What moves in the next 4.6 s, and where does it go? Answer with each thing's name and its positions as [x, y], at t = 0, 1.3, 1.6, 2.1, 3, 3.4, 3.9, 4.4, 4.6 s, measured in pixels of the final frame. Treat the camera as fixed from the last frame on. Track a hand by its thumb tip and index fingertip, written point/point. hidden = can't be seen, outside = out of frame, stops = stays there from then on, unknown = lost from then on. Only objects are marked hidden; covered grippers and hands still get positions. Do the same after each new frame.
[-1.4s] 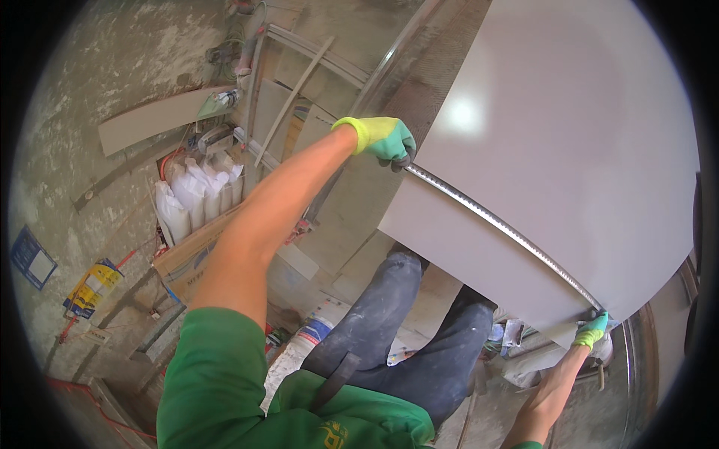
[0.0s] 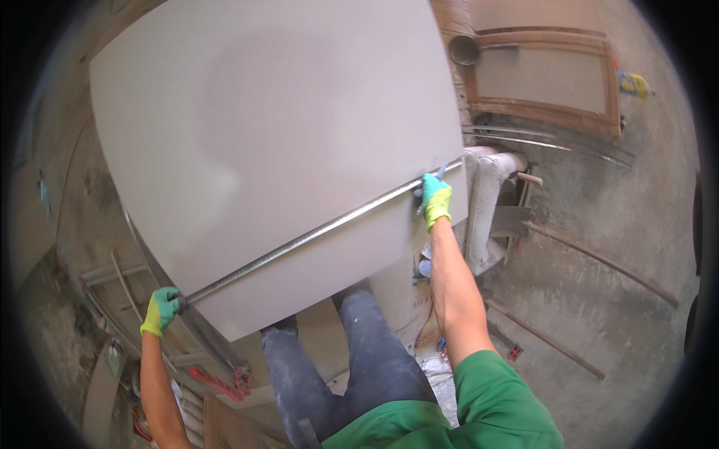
long steel ruler: [315, 233] [328, 220] [329, 220] [330, 222] [325, 273] [341, 281] [255, 84] [195, 27] [197, 26]
marker pen: [440, 174] [479, 170] [479, 170] [479, 171] [447, 205] [428, 224] [364, 53] outside outside
left hand: [179, 302]/[181, 302] [174, 302]/[175, 306] [175, 303]/[176, 306] [174, 304]/[176, 306] [226, 346]/[223, 337] [207, 371]/[206, 361] [89, 211]/[100, 201] [86, 110]/[91, 114] [91, 100]/[96, 101]
right hand: [426, 176]/[420, 183] [482, 165]/[474, 160] [481, 163]/[474, 161] [481, 164]/[473, 162] [411, 228]/[394, 232] [413, 220]/[401, 222] [342, 48]/[329, 55] outside outside

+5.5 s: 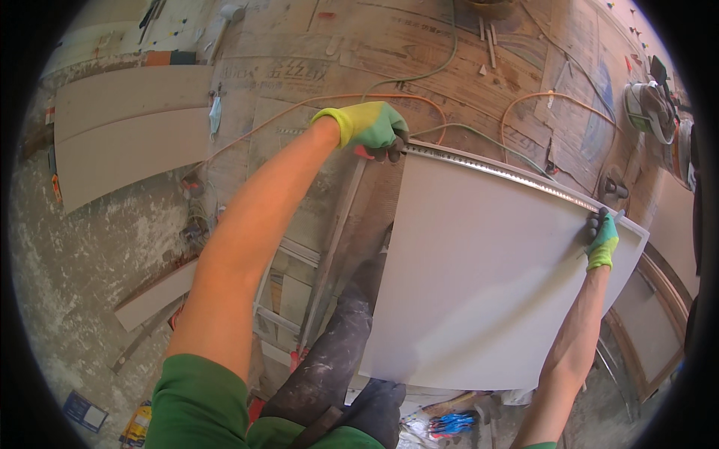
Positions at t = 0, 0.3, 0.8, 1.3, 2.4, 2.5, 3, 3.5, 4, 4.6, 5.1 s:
long steel ruler: [522, 181] [523, 181] [525, 182] [525, 184] [523, 182] [524, 182] [525, 182] [523, 180] [525, 180] [561, 187] [541, 167]
marker pen: [617, 219] [618, 219] [621, 221] [622, 224] [624, 223] [624, 223] [624, 222] [624, 220] [617, 214] [608, 206] [643, 267]
left hand: [388, 146]/[400, 147] [390, 147]/[401, 149] [396, 148]/[400, 150] [397, 148]/[399, 152] [399, 144]/[400, 151] [399, 144]/[400, 151] [400, 144]/[399, 150] [400, 144]/[398, 150] [393, 143]/[392, 145] [376, 130]/[373, 133] [365, 128]/[362, 127]
right hand: [602, 209]/[599, 210] [604, 211]/[601, 212] [607, 212]/[604, 216] [609, 213]/[606, 217] [610, 214]/[608, 217] [610, 214]/[608, 217] [610, 212]/[608, 216] [611, 211]/[608, 215] [610, 214]/[604, 213] [597, 203]/[590, 200] [654, 263]/[640, 249]

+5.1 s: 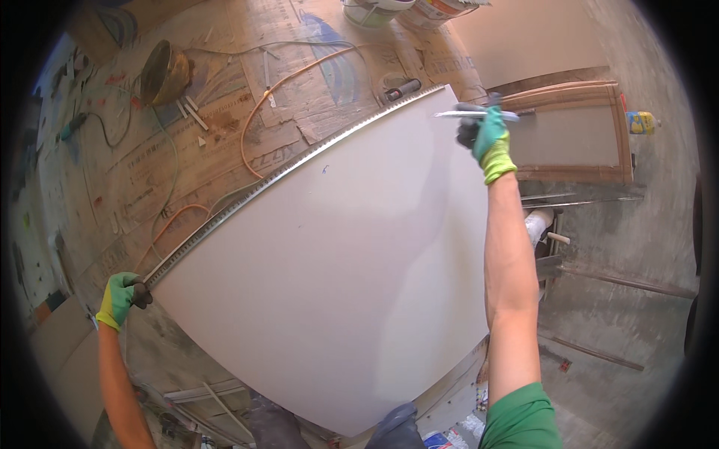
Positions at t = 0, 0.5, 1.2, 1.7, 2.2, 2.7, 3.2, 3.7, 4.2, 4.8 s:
long steel ruler: [294, 164] [299, 166] [298, 172] [299, 173] [380, 304] [419, 225] [583, 287] [497, 342] [512, 337] [485, 343]
marker pen: [476, 114] [486, 99] [483, 99] [484, 99] [530, 258] [395, 411] [526, 369] [474, 420] [499, 396] [522, 428]
left hand: [142, 287]/[143, 287] [140, 289]/[142, 289] [140, 291]/[142, 290] [138, 293]/[143, 297] [224, 391]/[231, 383] [389, 439]/[385, 432] outside outside outside [529, 436]/[520, 435]
right hand: [484, 96]/[454, 107] [480, 90]/[475, 91] [474, 92]/[469, 92] [477, 93]/[472, 93] [524, 255]/[514, 255] [393, 421]/[378, 414] [521, 374]/[518, 372] [467, 425]/[463, 427] [496, 399]/[491, 400] [522, 428]/[521, 428]

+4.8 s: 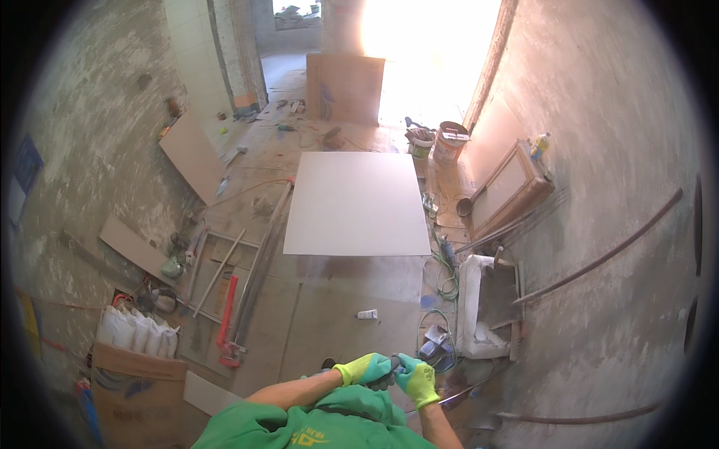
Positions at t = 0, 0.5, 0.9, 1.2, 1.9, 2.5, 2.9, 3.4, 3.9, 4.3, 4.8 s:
marker pen: [399, 368] [423, 343] [403, 340] [403, 343] [410, 337] [379, 437] [370, 413] hidden hidden hidden hidden
blue handheld power tile saw: [436, 345] [436, 345] [436, 345] [436, 345] [436, 345] [436, 345] [436, 345] [436, 345] [436, 345] [429, 352] [431, 327]
left hand: [399, 359]/[391, 379] [366, 341]/[371, 341] [369, 342]/[377, 347] [376, 345]/[377, 356] [382, 358]/[376, 355] [350, 417]/[356, 416] [360, 410]/[357, 407] [362, 397]/[362, 397] [375, 334]/[374, 331] [333, 361]/[329, 358] [350, 301]/[349, 299]
right hand: [399, 366]/[396, 356] [450, 327]/[421, 338] [435, 318]/[406, 331] [433, 319]/[408, 332] [396, 351]/[393, 351] outside/[387, 448] [372, 415]/[371, 411] [374, 402]/[380, 396] [438, 377]/[434, 378] [444, 361]/[439, 367] [442, 332]/[437, 331]

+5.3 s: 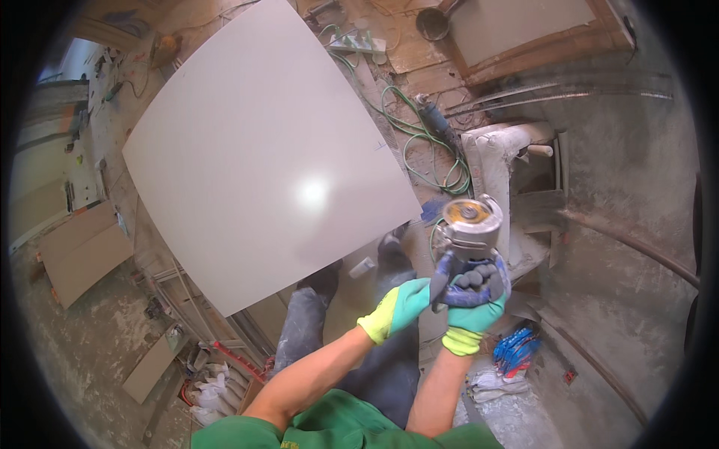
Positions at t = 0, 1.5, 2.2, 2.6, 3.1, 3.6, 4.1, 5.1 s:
blue handheld power tile saw: [470, 249] [392, 140] stops
left hand: [437, 287]/[435, 293] [415, 207]/[425, 217] [414, 203]/[425, 212] [419, 204]/[422, 209] [414, 195]/[425, 207] [415, 199]/[424, 211] [414, 196]/[426, 211] [412, 190]/[425, 207]
right hand: [498, 274]/[493, 270] [454, 167]/[444, 165] [453, 163]/[441, 162] [455, 164]/[444, 163] [452, 161]/[443, 162] [456, 163]/[442, 161] [453, 160]/[442, 160] [451, 155]/[444, 157]

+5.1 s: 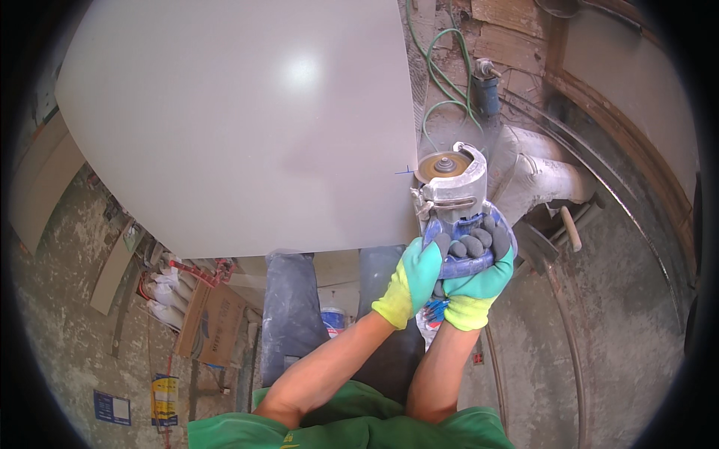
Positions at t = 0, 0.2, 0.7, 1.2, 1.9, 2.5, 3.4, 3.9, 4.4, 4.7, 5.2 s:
blue handheld power tile saw: [456, 208] [455, 204] [453, 209] [452, 207] [448, 203] [446, 202] [444, 201] [490, 208] [465, 273] [431, 241] [411, 203]
large pale square tile: [240, 113] [240, 113] [240, 113] [240, 113] [240, 113] [240, 113] [240, 113] [240, 113] [242, 97] [246, 81] [246, 81]
left hand: [438, 242]/[440, 249] [442, 241]/[438, 247] [442, 248]/[434, 253] [435, 244]/[429, 252] [438, 245]/[427, 249] [440, 241]/[427, 248] [439, 239]/[429, 247] [476, 243]/[457, 241] [279, 242]/[279, 228] [231, 258]/[231, 259] [226, 280]/[225, 279]
right hand: [500, 229]/[493, 225] [500, 224]/[493, 221] [500, 232]/[491, 228] [497, 227]/[488, 225] [496, 222]/[487, 221] [497, 219]/[486, 216] [495, 215]/[485, 213] [526, 235]/[513, 225] [487, 297]/[480, 287] [452, 251]/[445, 245] [407, 218]/[415, 211]

